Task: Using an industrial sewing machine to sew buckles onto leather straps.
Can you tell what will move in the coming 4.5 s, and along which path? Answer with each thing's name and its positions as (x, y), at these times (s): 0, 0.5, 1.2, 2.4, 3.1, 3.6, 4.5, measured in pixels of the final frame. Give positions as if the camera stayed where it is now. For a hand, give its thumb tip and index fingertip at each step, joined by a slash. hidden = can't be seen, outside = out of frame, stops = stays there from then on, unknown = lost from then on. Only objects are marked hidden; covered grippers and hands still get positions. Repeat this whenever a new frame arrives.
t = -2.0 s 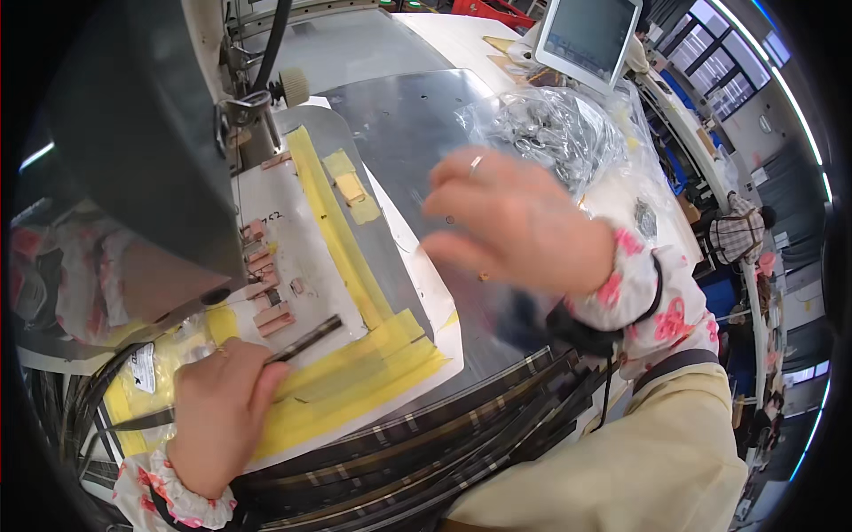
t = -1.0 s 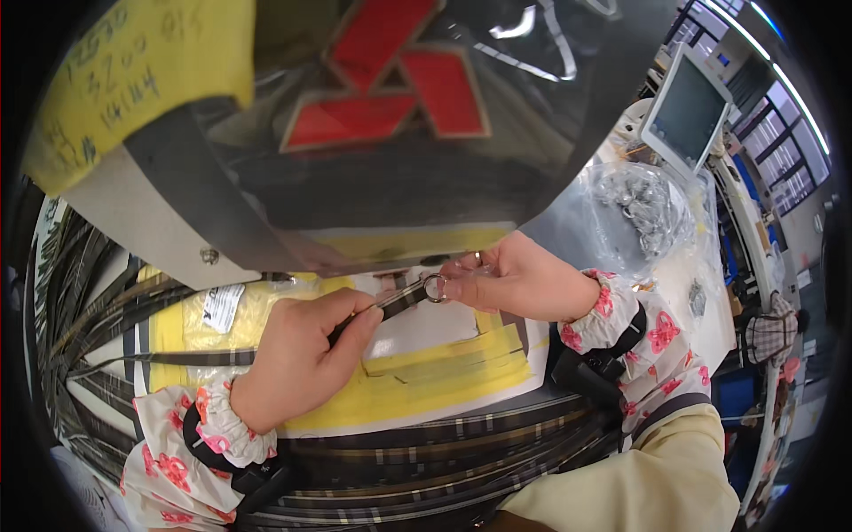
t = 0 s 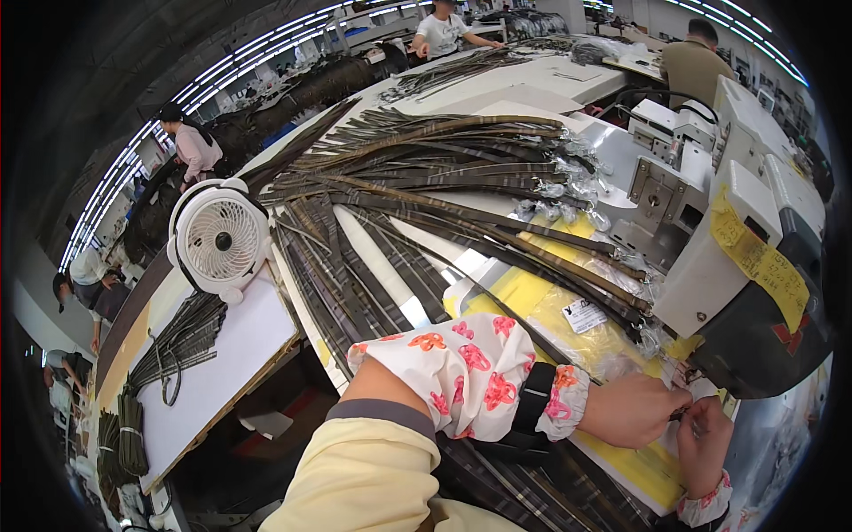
dark plaid leather strap: (552, 352) (553, 359) (580, 373) (662, 380) (669, 369) (676, 374) (660, 380)
silver metal clasp buckle: (690, 418) (694, 425) (685, 422) (697, 408) (701, 406) (702, 408) (678, 393)
left hand: (656, 421)/(680, 398) (660, 433)/(682, 412) (645, 421)/(688, 392) (649, 373)/(681, 380) (648, 373)/(672, 381) (660, 386)/(682, 392) (645, 370)/(668, 379)
right hand: (689, 419)/(693, 417) (691, 425)/(697, 420) (677, 421)/(689, 405) (683, 409)/(693, 395) (685, 408)/(695, 389) (686, 413)/(692, 396) (687, 406)/(683, 388)

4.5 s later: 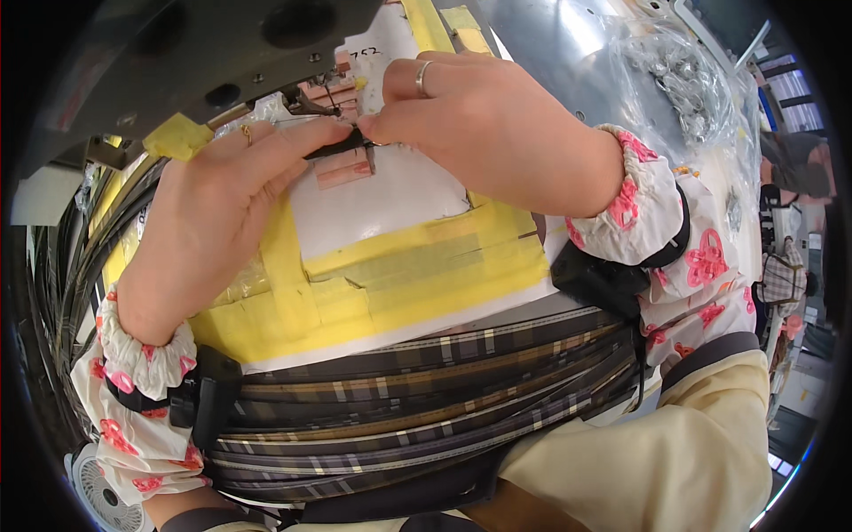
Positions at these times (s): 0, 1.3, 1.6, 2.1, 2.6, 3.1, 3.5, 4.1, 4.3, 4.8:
dark plaid leather strap: (317, 152) (346, 142) (287, 143) (148, 218) (147, 216) (151, 229) (156, 209) stops
silver metal clasp buckle: (373, 130) hidden (384, 120) (395, 128) (386, 113) hidden hidden hidden hidden hidden
left hand: (276, 171)/(327, 137) (275, 168)/(317, 142) (287, 178)/(328, 141) (281, 188)/(315, 154) (267, 183)/(305, 141) (275, 188)/(314, 152) (278, 181)/(318, 140) (286, 185)/(314, 147) stops
right hand: (414, 128)/(371, 118) (434, 138)/(379, 124) (423, 155)/(385, 124) (433, 164)/(397, 136) (417, 143)/(397, 118) (410, 159)/(380, 137) (408, 140)/(371, 113) (408, 150)/(372, 115) stops

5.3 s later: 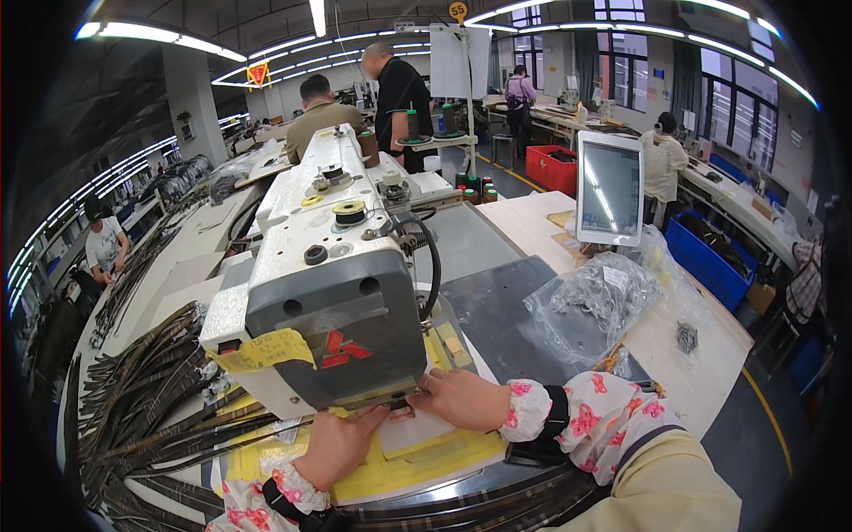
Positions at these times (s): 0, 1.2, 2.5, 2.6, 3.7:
right hand: (435, 409)/(412, 391) (433, 413)/(413, 396) (437, 409)/(422, 405) stops

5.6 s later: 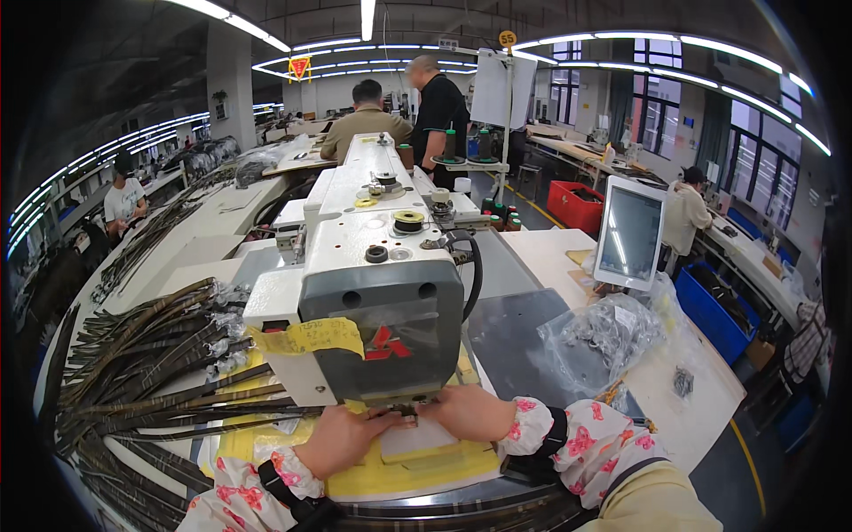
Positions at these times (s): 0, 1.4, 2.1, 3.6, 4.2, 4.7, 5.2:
dark plaid leather strap: (273, 420) (281, 419) (290, 418) (287, 427) (297, 444) (286, 444) (273, 420)
silver metal clasp buckle: hidden (424, 401) (425, 400) (446, 413) (364, 442) (365, 441) (362, 425)
bunch of straps with buckles: (206, 402) (206, 402) (206, 402) (206, 402) (206, 402) (264, 409) (201, 349)
left hand: (373, 434)/(398, 418) (369, 429)/(392, 417) (368, 427)/(394, 413) (384, 428)/(396, 415) (279, 430)/(277, 403) (259, 422)/(255, 403) (198, 361)/(201, 341)
right hand: (435, 417)/(419, 407) (444, 419)/(428, 410) (447, 417)/(429, 408) (444, 415)/(429, 411) (399, 454)/(365, 442) (394, 448)/(367, 439) (390, 444)/(358, 431)

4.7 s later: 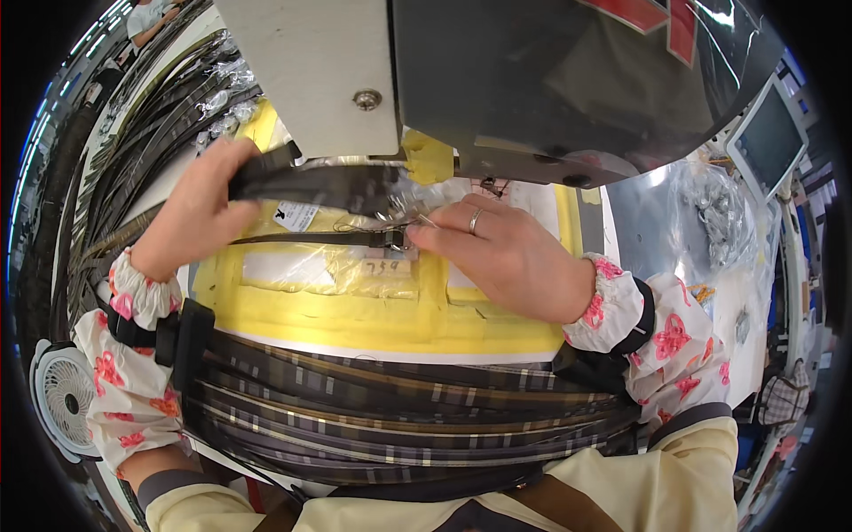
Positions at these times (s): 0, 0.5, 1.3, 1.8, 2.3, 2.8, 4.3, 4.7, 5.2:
dark plaid leather strap: (286, 238) (271, 198) (277, 164) (250, 197) stops
silver metal clasp buckle: (410, 235) (411, 210) (396, 179) (406, 182) stops
bunch of straps with buckles: (273, 182) (198, 118) (177, 167) stops
dark plaid leather strap: hidden hidden hidden (391, 372) (346, 375) (363, 249) (294, 273) stops
clear plastic bag of buckles: (719, 223) (719, 223) (719, 223) (719, 223) (719, 223) (719, 223) (696, 206) (683, 209) (710, 217)
left hand: (256, 203)/(252, 173) (187, 133)/(191, 104) (274, 177)/(269, 164) (334, 408)/(354, 380) (313, 360)/(312, 350) (341, 246)/(349, 213) (455, 299)/(440, 287) (455, 298)/(440, 288) (449, 289)/(434, 282)
right hand: (456, 256)/(420, 235) (451, 248)/(410, 221) (504, 308)/(471, 274) (540, 411)/(534, 390) (515, 414)/(503, 390) (507, 278)/(497, 289) (736, 190)/(735, 190) (743, 194)/(729, 209) (761, 174)/(759, 186)

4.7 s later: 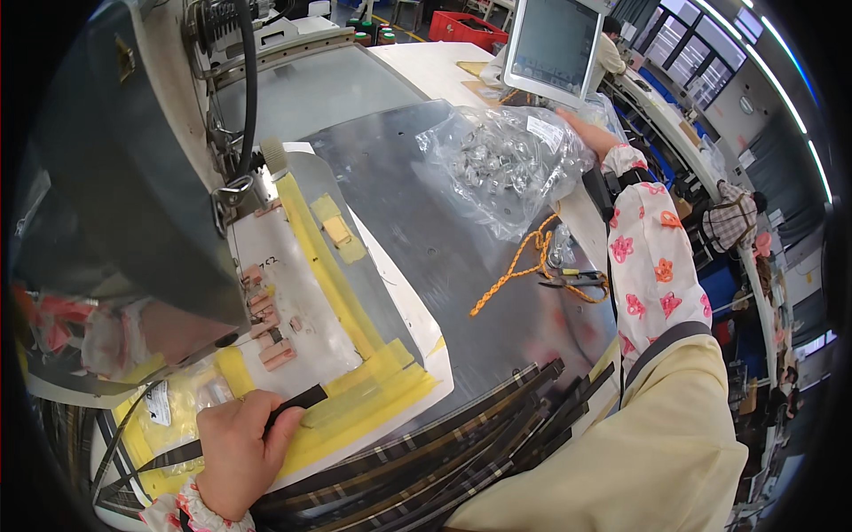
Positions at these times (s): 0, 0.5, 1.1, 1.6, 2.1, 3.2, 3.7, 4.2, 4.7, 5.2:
dark plaid leather strap: (184, 452) (180, 451) hidden hidden hidden (207, 422) (272, 399) (180, 447) (194, 446) (200, 438)
silver metal clasp buckle: hidden hidden hidden hidden hidden hidden hidden hidden (446, 194) (318, 320)
left hand: (296, 412)/(279, 412) (284, 410)/(272, 409) (255, 380)/(244, 386) (232, 368)/(225, 372) (235, 373)/(223, 382) (325, 389)/(302, 391) (287, 408)/(279, 408) (292, 412)/(279, 409) (318, 416)/(298, 412) (295, 394)/(287, 391)
right hand: (560, 107)/(557, 128) (558, 79)/(566, 91) (432, 165)/(437, 167) (369, 253)/(378, 255) (355, 259)/(366, 261) (466, 228)/(462, 209) (442, 244)/(445, 231) (456, 208)/(453, 195) (433, 205)/(442, 191) (302, 331)/(305, 321)

